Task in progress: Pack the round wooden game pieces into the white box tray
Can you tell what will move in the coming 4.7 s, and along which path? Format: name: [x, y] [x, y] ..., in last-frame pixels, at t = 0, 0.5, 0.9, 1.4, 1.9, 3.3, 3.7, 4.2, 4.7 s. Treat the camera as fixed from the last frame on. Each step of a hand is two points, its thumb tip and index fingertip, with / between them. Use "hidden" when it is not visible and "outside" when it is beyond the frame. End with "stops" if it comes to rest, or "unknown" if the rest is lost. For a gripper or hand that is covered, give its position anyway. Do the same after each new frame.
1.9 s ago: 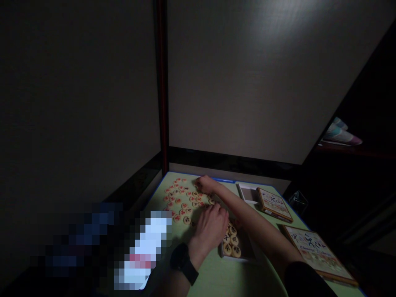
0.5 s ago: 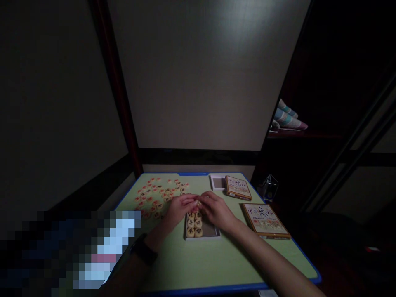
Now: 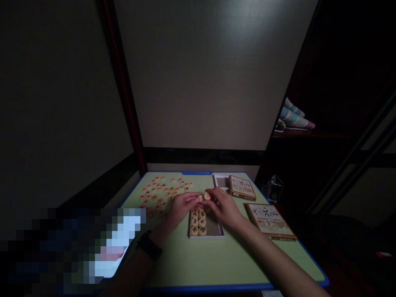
round wooden game piece: [207, 196] [204, 200] [214, 209] hidden hidden hidden hidden hidden hidden
left hand: [202, 199]/[201, 196] [202, 198]/[203, 195] [199, 198]/[201, 196] [200, 204]/[203, 208] [199, 204]/[202, 210] stops
right hand: [205, 201]/[204, 195] [204, 204]/[202, 202] [215, 208]/[216, 212] [212, 211]/[213, 214] [215, 209]/[213, 209] [214, 208]/[211, 202] stops

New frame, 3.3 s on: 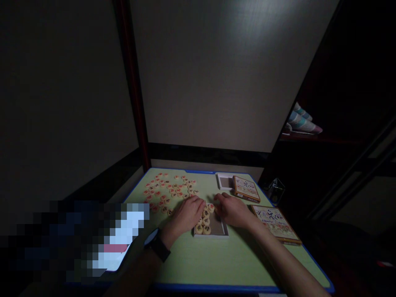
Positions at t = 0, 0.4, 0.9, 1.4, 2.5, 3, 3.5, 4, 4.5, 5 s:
left hand: [203, 203]/[205, 209] [203, 202]/[204, 209] [203, 202]/[204, 209] [203, 202]/[204, 209] [203, 203]/[203, 210] [203, 203]/[203, 210] [203, 203]/[203, 210] [203, 203]/[203, 210] [182, 191]/[183, 190] [169, 194]/[174, 191]
right hand: [218, 207]/[215, 201] [219, 209]/[214, 201] [220, 209]/[214, 201] [220, 210]/[214, 202] [216, 211]/[214, 204] [219, 207]/[218, 206] [219, 209]/[218, 207] [220, 210]/[217, 205] [221, 205]/[216, 196] [225, 192]/[220, 189]

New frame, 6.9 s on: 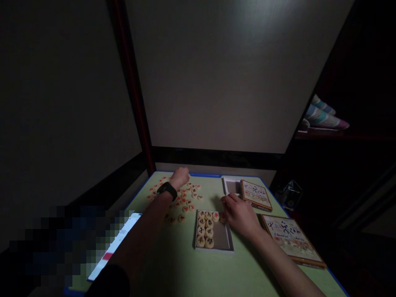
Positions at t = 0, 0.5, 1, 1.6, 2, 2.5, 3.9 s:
round wooden game piece: hidden hidden hidden [220, 207] [221, 222] [219, 230] [218, 227]
round wooden game piece: hidden [189, 176] [211, 178] [212, 192] [208, 198] [210, 201] [212, 201]
left hand: [187, 177]/[186, 175] [187, 181]/[189, 178] [212, 180]/[213, 179] [214, 198]/[215, 192] [207, 201]/[211, 197] [209, 202]/[213, 200] [212, 206]/[214, 200]
right hand: [226, 206]/[222, 204] [226, 205]/[222, 204] [223, 200]/[222, 190] [221, 205]/[218, 199] [226, 228]/[219, 230] [227, 234]/[220, 235] [219, 227]/[220, 226]

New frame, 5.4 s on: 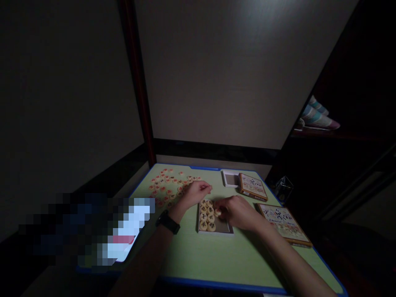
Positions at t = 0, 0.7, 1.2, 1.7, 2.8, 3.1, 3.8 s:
left hand: [211, 188]/[212, 192] [210, 192]/[213, 196] [192, 185]/[195, 180] [186, 186]/[187, 187] [189, 187]/[188, 188] stops
right hand: [225, 215]/[219, 214] [222, 214]/[219, 212] [225, 192]/[222, 191] [228, 194]/[223, 188] [225, 204]/[222, 197] [225, 207]/[222, 201] [228, 198]/[225, 193]

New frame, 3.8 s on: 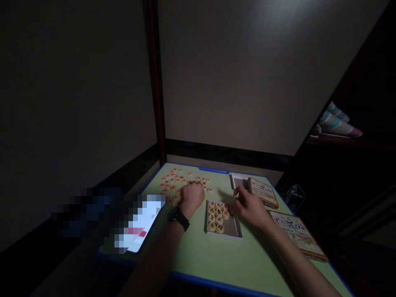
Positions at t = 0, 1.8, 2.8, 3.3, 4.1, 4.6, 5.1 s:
round wooden game piece: hidden [183, 171] [207, 179] [223, 186] [231, 212] [231, 219] [231, 219]
round wooden game piece: hidden hidden hidden [219, 183] [223, 189] stops
left hand: [200, 188]/[198, 191] [214, 197]/[215, 199] [209, 180]/[212, 186] [220, 180]/[222, 181] [226, 189]/[222, 188] stops
right hand: [237, 202]/[234, 197] [187, 176]/[183, 172] unknown

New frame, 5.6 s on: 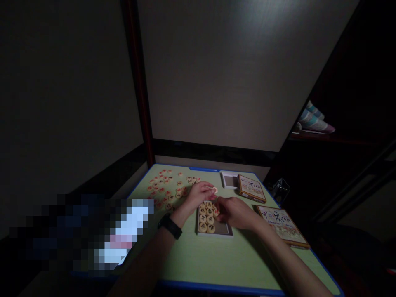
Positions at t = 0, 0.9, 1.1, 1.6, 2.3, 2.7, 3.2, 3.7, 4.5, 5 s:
round wooden game piece: [215, 191] [222, 204] [221, 211] [223, 212] stops
left hand: [219, 190]/[214, 188] [220, 198]/[218, 191] [211, 190]/[212, 187] [210, 189]/[212, 188] [209, 190]/[212, 189] [209, 190]/[211, 188] [209, 190]/[212, 188] [209, 191]/[212, 190] [184, 179]/[191, 178] [160, 175]/[163, 176]
right hand: [220, 217]/[219, 211] [224, 208]/[224, 207] [225, 213]/[225, 212] [225, 214]/[224, 211] [226, 212]/[223, 209] [226, 213]/[223, 209] [227, 213]/[224, 209] [227, 210]/[222, 206] [227, 197]/[221, 192] [226, 198]/[220, 195]

